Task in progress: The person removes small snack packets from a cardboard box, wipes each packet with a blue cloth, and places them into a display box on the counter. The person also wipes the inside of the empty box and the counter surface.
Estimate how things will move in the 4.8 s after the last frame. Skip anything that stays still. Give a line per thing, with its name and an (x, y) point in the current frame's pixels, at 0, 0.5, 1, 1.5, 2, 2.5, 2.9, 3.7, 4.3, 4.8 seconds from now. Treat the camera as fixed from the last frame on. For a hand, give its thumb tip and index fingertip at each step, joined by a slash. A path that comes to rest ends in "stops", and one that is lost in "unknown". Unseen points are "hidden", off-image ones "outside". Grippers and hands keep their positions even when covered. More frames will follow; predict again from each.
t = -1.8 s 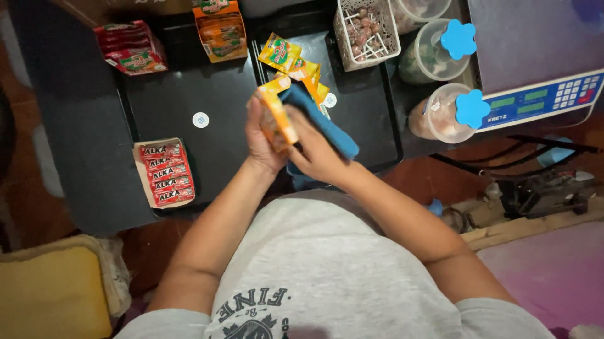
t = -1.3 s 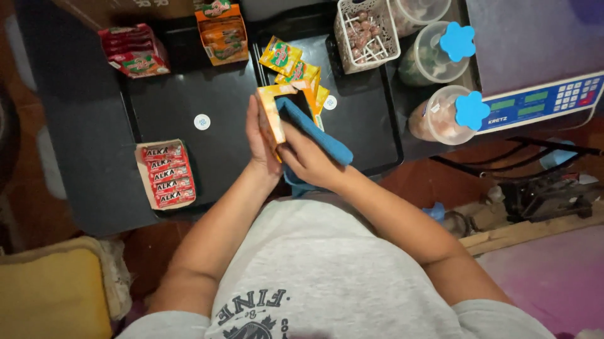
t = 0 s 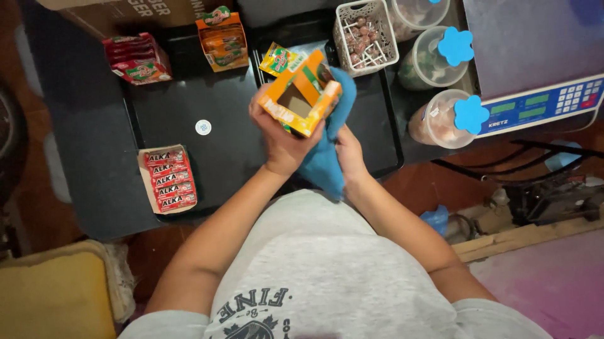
yellow-orange cardboard display box: (300, 96) (326, 85) (298, 112) (310, 94) (294, 97) (316, 128) (323, 132) (345, 134) (316, 126) (316, 126)
blue cloth: (327, 141) (343, 118) (326, 124) (333, 129) (337, 149) (339, 139) (369, 141) (377, 129) stops
yellow snack packet: hidden hidden hidden hidden hidden (282, 123) (282, 123) hidden hidden (268, 122)
left hand: (324, 122)/(264, 91) (323, 139)/(308, 108) (317, 136)/(300, 101) (311, 117)/(298, 90) (261, 98)/(296, 85) (324, 146)/(306, 101) (329, 143)/(304, 114) (310, 99)/(318, 89) (285, 103)/(289, 84) (259, 122)/(258, 101)
right hand: (341, 114)/(321, 107) (347, 101)/(344, 88) (342, 112)/(329, 121) (325, 138)/(329, 119) (356, 130)/(351, 117) (342, 123)/(343, 105) (356, 136)/(361, 110) (337, 152)/(359, 124) (350, 149)/(362, 119) (359, 134)/(368, 118)

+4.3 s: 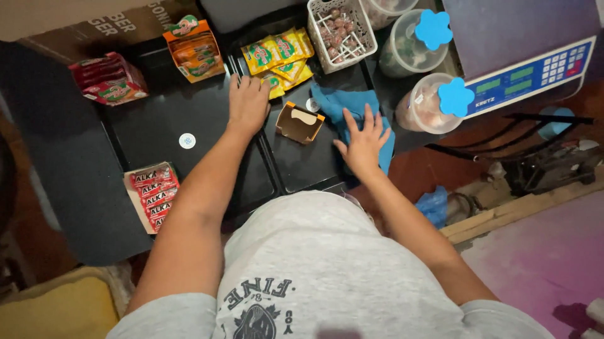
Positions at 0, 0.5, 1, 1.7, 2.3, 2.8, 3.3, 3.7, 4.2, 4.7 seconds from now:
blue cloth: (357, 118) (357, 118) (357, 118) (357, 118) (354, 127) (273, 96) (313, 110) (347, 94) (354, 106) (360, 105)
yellow snack packet: hidden (249, 125) (246, 135) (246, 135) (264, 136) (273, 124) (290, 102) (330, 135) (310, 107) (302, 104)
left hand: (266, 102)/(267, 83) (240, 125)/(236, 104) (299, 114)/(297, 111) (290, 102)/(288, 109) (265, 138)/(247, 107) (266, 107)/(286, 102) (303, 108)/(288, 79) (351, 169)/(337, 111) (306, 112)/(304, 107) (305, 106)/(301, 92)
right hand: (337, 142)/(345, 111) (343, 126)/(351, 109) (304, 108)/(305, 105) (318, 99)/(317, 105) (340, 135)/(342, 111) (294, 136)/(294, 105) (335, 101)/(295, 94) (362, 94)/(341, 82) (359, 107)/(375, 88) (315, 121)/(331, 96)

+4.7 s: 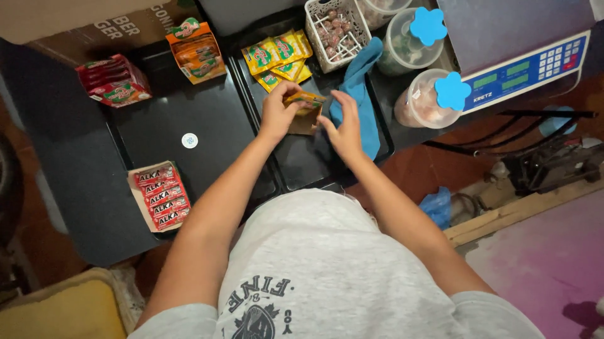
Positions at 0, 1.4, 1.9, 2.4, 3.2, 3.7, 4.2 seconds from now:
blue cloth: (361, 99) (353, 100) (342, 81) (299, 86) (365, 83) (359, 99) (359, 99)
yellow snack packet: (260, 57) (261, 53) (272, 82) (273, 109) (293, 99) (302, 107) hidden
left hand: (307, 102)/(302, 89) (268, 73)/(272, 41) (265, 81)/(262, 74) (258, 102)/(238, 76) (292, 109)/(288, 101) (295, 116)/(292, 102) (274, 75)/(270, 58)
right hand: (317, 116)/(332, 91) (350, 131)/(348, 115) (349, 92)/(363, 80) (312, 73)/(298, 57) (385, 89)/(389, 75) (346, 127)/(353, 108) (344, 127)/(351, 107)

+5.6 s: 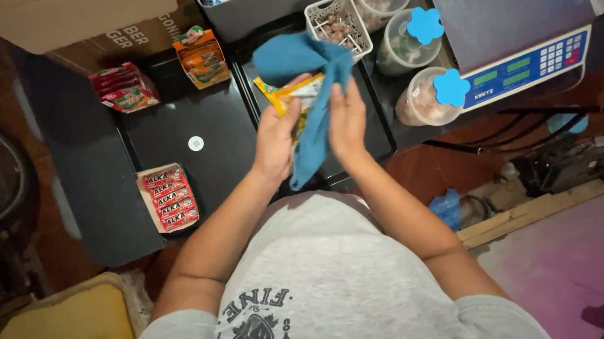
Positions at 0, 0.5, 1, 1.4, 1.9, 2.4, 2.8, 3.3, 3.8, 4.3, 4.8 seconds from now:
blue cloth: (313, 85) (345, 81) (362, 99) (362, 96) (362, 96) (362, 96) (362, 96) (362, 96) (362, 96) (362, 96) (314, 68)
yellow snack packet: (295, 95) (332, 106) (280, 96) (289, 102) (299, 102) (308, 107) (311, 106) (306, 109) hidden hidden hidden
yellow snack packet: hidden (299, 57) (299, 57) (299, 57) (299, 57) (299, 57) (299, 57) (299, 57) (299, 57) (286, 54) (312, 76)
left hand: (301, 89)/(307, 84) (344, 126)/(348, 87) (276, 103)/(260, 70) (285, 107)/(279, 98) (294, 105)/(298, 96) (306, 111)/(307, 107) (308, 112)/(306, 106) (307, 117)/(292, 95) (291, 70)/(288, 65) (279, 47)/(276, 53) (317, 86)/(332, 83)
right hand: (336, 85)/(332, 68) (363, 73)/(364, 53) (351, 133)/(353, 113) (344, 132)/(351, 111) (344, 131)/(351, 110) (344, 131)/(352, 110) (344, 131)/(352, 110) (344, 130)/(351, 110) (343, 130)/(351, 110) (353, 122)/(352, 111) (319, 102)/(320, 76)

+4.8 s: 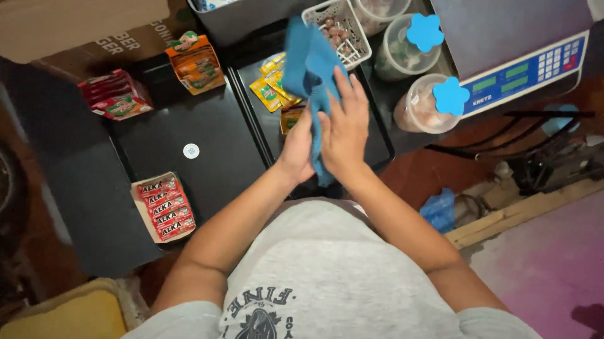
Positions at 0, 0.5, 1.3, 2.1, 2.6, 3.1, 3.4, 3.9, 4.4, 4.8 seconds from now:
blue cloth: (313, 80) (353, 87) (348, 108) (348, 108) (359, 119) (317, 81) (330, 94) (378, 94) (348, 130) (348, 130)
yellow snack packet: (310, 84) (349, 118) (318, 155) hidden hidden hidden hidden hidden hidden hidden
yellow snack packet: hidden (282, 83) (282, 83) (282, 83) (289, 82) (293, 100) (297, 120) (354, 156) (305, 121) hidden
left hand: (316, 98)/(332, 94) (359, 136)/(362, 89) (311, 138)/(330, 125) (282, 110)/(274, 95) (293, 99)/(287, 91) (315, 109)/(319, 91) (293, 103)/(278, 82) (355, 163)/(369, 134) (296, 127)/(291, 121) (272, 94)/(273, 87)
right hand: (319, 115)/(320, 88) (385, 88)/(397, 71) (319, 145)/(313, 124) (334, 128)/(339, 113) (361, 125)/(365, 115) (319, 119)/(325, 73) (350, 98)/(347, 80) (412, 80)/(405, 65) (362, 128)/(361, 126) (365, 127)/(362, 127)

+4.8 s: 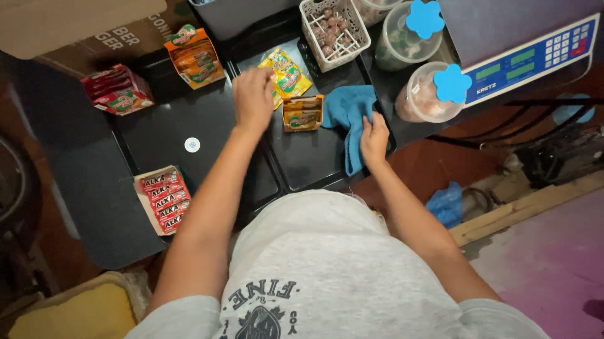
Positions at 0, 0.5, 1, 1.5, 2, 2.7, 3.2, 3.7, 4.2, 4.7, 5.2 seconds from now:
blue cloth: (349, 118) (374, 114) (381, 109) (323, 70) (362, 94) (393, 91) (361, 116) stops
yellow snack packet: (291, 80) (294, 83) (271, 53) (297, 88) (335, 140) (341, 96) (307, 110) hidden hidden hidden hidden
left hand: (272, 82)/(273, 75) (286, 98)/(298, 83) (263, 64)/(262, 61) (320, 111)/(336, 91) (337, 107)/(346, 76) (333, 112)/(328, 95) (293, 122)/(293, 113) (305, 132)/(299, 101) (303, 132)/(302, 99) (303, 129)/(283, 91) (307, 134)/(285, 88)
right hand: (368, 115)/(364, 115) (395, 106)/(393, 102) (404, 100)/(403, 91) (335, 91)/(332, 60) (379, 67)/(363, 77) (416, 73)/(409, 82) (360, 119)/(364, 124) (344, 110)/(345, 102) (319, 117)/(317, 110) (312, 103)/(314, 100) (309, 115)/(311, 111)

